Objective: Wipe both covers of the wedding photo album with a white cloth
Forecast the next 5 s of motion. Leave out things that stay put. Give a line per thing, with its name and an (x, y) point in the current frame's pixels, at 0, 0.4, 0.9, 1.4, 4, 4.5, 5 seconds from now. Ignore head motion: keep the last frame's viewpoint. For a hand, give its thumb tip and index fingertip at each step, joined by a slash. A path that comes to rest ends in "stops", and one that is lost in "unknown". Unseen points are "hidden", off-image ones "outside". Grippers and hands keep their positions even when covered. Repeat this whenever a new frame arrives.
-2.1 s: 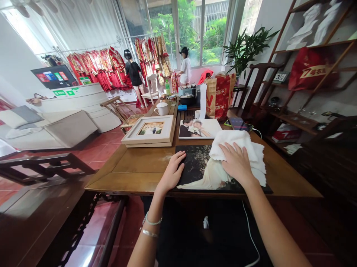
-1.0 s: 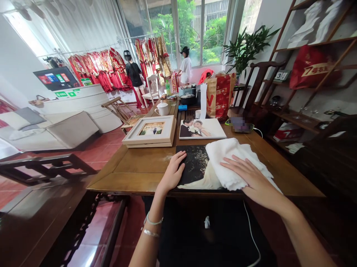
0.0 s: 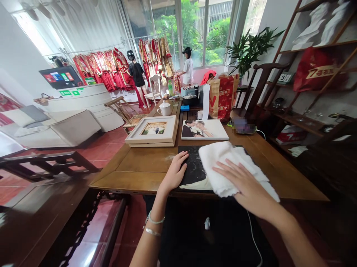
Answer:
white cloth: (233, 170) (232, 155) (246, 167) (247, 167) (262, 190) (277, 180) (291, 170)
dark wedding photo board with white back: (221, 169) (221, 169) (221, 169) (216, 169) (216, 158) (213, 166) (217, 163)
left hand: (186, 164)/(191, 155) (187, 163)/(192, 155) (187, 164)/(191, 155) (181, 165)/(168, 152) (189, 159)/(179, 155) (187, 157)/(178, 153) (195, 154)/(185, 151)
right hand: (239, 190)/(212, 169) (217, 163)/(210, 149) (250, 187)/(226, 166) (247, 188)/(226, 164) (264, 164)/(252, 167) unknown

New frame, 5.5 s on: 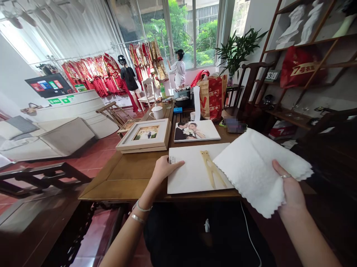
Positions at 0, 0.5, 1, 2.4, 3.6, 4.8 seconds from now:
white cloth: (261, 168) (258, 168) (298, 149) (240, 152) (232, 161) (228, 176)
right hand: (270, 161)/(267, 161) (264, 160)/(260, 159) (279, 160)/(296, 145) (238, 165)/(222, 149) (223, 173)/(209, 155) (238, 203)/(205, 179)

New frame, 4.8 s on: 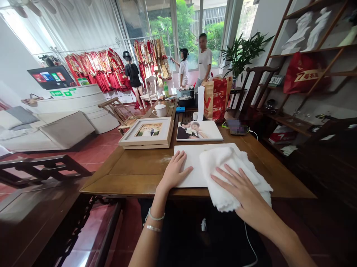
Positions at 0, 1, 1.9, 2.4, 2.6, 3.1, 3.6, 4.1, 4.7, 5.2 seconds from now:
white cloth: (234, 174) (224, 182) (216, 185) (203, 182) (214, 179) (197, 147) (212, 146) (209, 166) (229, 153) (230, 184)
left hand: (192, 168)/(187, 154) (185, 161)/(188, 155) (182, 161)/(185, 154) (180, 156)/(185, 153) (183, 160)/(185, 155) (184, 162)/(187, 159) stops
right hand: (243, 201)/(211, 176) (242, 205)/(206, 185) (232, 215)/(198, 188) (196, 205)/(181, 179) (216, 207)/(193, 180) (188, 154)/(183, 153) (209, 151)/(200, 149) (211, 186)/(190, 169) (220, 163)/(209, 149) (248, 214)/(211, 187)

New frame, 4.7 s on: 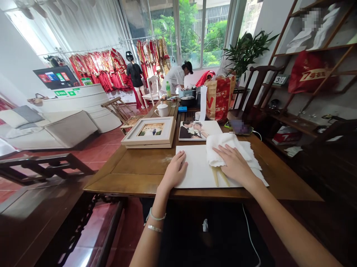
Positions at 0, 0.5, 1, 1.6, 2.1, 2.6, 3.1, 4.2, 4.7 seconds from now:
white cloth: (233, 154) (234, 185) (243, 157) (258, 169) (257, 163) (267, 165) (271, 172) (252, 171) (247, 150)
right hand: (224, 164)/(213, 149) (254, 216)/(215, 188) (238, 170)/(222, 153) (264, 187)/(240, 168) (261, 181)/(237, 161) (269, 182)/(246, 161) (272, 189)/(247, 165) (259, 192)/(229, 170) (242, 160)/(229, 146)

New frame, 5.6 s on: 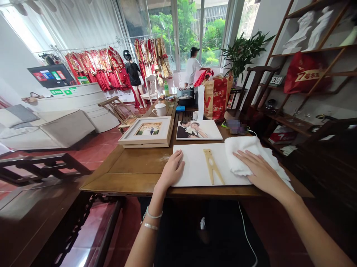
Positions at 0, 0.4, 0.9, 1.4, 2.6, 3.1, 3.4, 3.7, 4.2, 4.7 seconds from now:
white cloth: (254, 159) (238, 145) (247, 168) (235, 148) (237, 161) (249, 160) (237, 158) (238, 161) (235, 152) (240, 171)
right hand: (253, 173)/(234, 155) (230, 153)/(221, 141) (254, 190)/(226, 169) (229, 156)/(217, 143) (237, 177)/(217, 158) (248, 175)/(228, 157) (232, 171)/(218, 154) (235, 178)/(217, 159) (229, 162)/(217, 148) (244, 193)/(217, 171)

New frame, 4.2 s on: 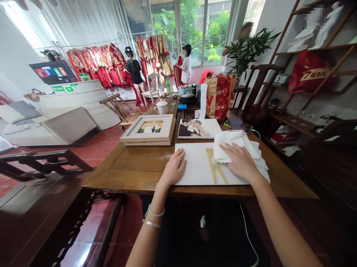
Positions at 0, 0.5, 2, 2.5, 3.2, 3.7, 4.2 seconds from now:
white cloth: (240, 151) (245, 171) (205, 145) (206, 148) (209, 147) (221, 166) (209, 168)
right hand: (233, 162)/(220, 147) (249, 193)/(221, 170) (204, 159)/(190, 148) (213, 160)/(195, 153) (205, 158)/(195, 148) (226, 186)/(202, 168) (206, 181)/(188, 164)

